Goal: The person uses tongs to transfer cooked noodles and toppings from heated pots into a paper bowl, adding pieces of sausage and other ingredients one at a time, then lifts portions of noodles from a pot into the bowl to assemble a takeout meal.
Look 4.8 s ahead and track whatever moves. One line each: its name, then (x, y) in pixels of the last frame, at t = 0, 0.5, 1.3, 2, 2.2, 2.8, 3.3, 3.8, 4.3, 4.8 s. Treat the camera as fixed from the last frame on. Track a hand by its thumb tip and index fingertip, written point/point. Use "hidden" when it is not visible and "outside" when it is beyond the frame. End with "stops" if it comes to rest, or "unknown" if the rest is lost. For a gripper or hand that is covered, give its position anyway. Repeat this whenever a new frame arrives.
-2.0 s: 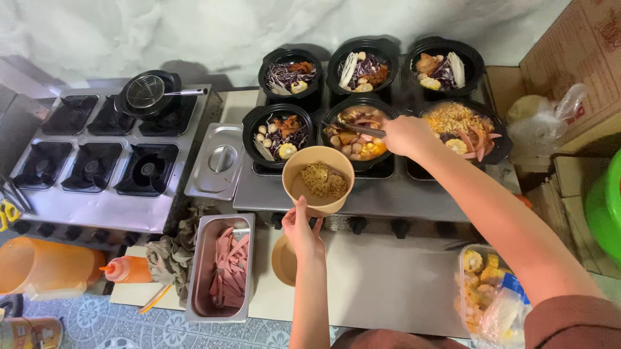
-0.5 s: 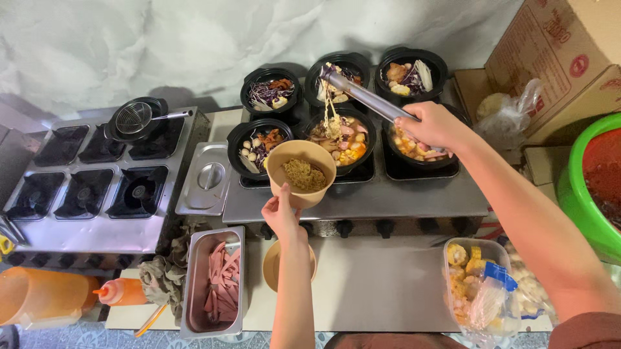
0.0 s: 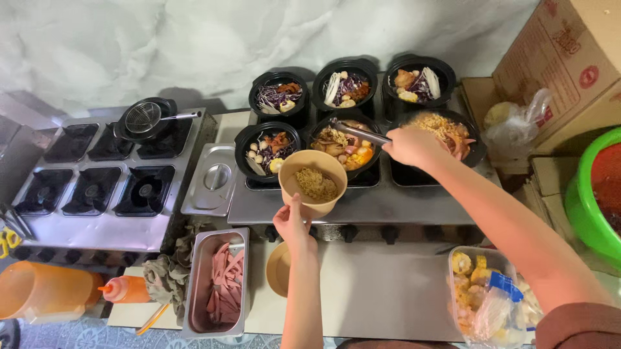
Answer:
brown paper bowl with noodles: (312, 182) (314, 185) (309, 189) (310, 191) (309, 187) (304, 175) (302, 166) (327, 129) (344, 149) (321, 158)
metal tongs: (364, 134) (365, 137) (357, 144) (373, 146) (377, 141) (383, 119) (386, 98) (388, 115) (383, 135) (385, 109)
clump of noodles with sausage strips: hidden hidden hidden (338, 124) (341, 122) (341, 100) (339, 74) (332, 91) (349, 154) (324, 160)
left hand: (295, 195)/(288, 206) (295, 200)/(289, 211) (291, 205)/(286, 216) (292, 205)/(286, 215) (292, 201)/(284, 212) (286, 184)/(275, 196) (282, 171)/(272, 184) (308, 135)/(299, 149) (323, 159)/(316, 168) (303, 168)/(300, 178)
right hand: (384, 147)/(394, 145) (386, 146)/(402, 139) (376, 154)/(384, 160) (387, 155)/(389, 167) (392, 151)/(394, 164) (400, 132)/(401, 146) (404, 114)/(406, 129) (413, 134)/(414, 148) (421, 140)/(441, 129) (432, 109)/(437, 89)

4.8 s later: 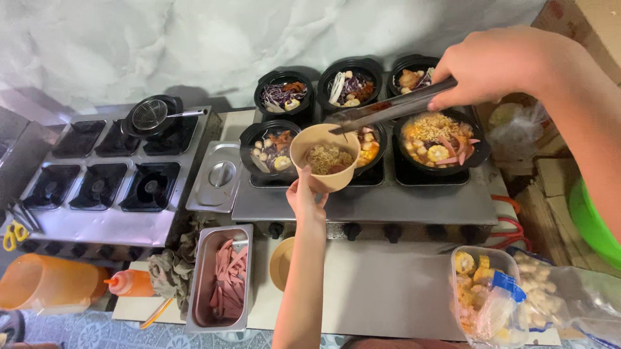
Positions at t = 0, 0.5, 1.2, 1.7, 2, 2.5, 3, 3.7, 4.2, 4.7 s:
brown paper bowl with noodles: (325, 157) (303, 159) (292, 167) (295, 173) (294, 176) (297, 177) (304, 167) (327, 141) (352, 145) (353, 158)
metal tongs: (390, 109) (397, 106) (364, 149) (353, 156) (364, 156) (380, 140) (389, 112) (407, 72) (396, 138) (407, 131)
clump of noodles with sausage strips: (328, 159) (306, 160) (296, 169) (299, 176) (298, 178) (300, 179) (304, 168) hidden hidden hidden
clump of plain noodles: hidden hidden hidden hidden hidden (334, 123) (334, 93) (330, 48) (348, 149) (349, 159)
left hand: (307, 167)/(304, 177) (286, 169)/(287, 179) (276, 185)/(278, 193) (278, 191)/(279, 198) (278, 194)/(279, 201) (281, 192)/(280, 201) (287, 174)/(277, 185) (311, 139)/(297, 152) (332, 159)/(325, 166) (334, 172)/(325, 179)
right hand: (437, 109)/(443, 89) (423, 115)/(434, 104) (369, 153)/(383, 163) (376, 165)/(382, 168) (378, 165)/(383, 172) (394, 152)/(396, 162) (408, 127)/(408, 140) (437, 97)/(436, 115) (432, 145)/(450, 146) (459, 128)/(462, 104)

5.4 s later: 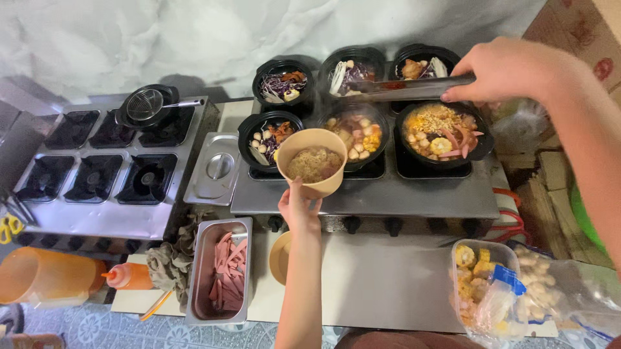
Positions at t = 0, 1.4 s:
brown paper bowl with noodles: (312, 162) (311, 193)
metal tongs: (408, 90) (369, 138)
clump of plain noodles: (313, 163) (312, 194)
left hand: (298, 179)/(294, 187) (296, 213)/(293, 219)
right hand: (447, 101)/(456, 88) (394, 152)/(402, 159)

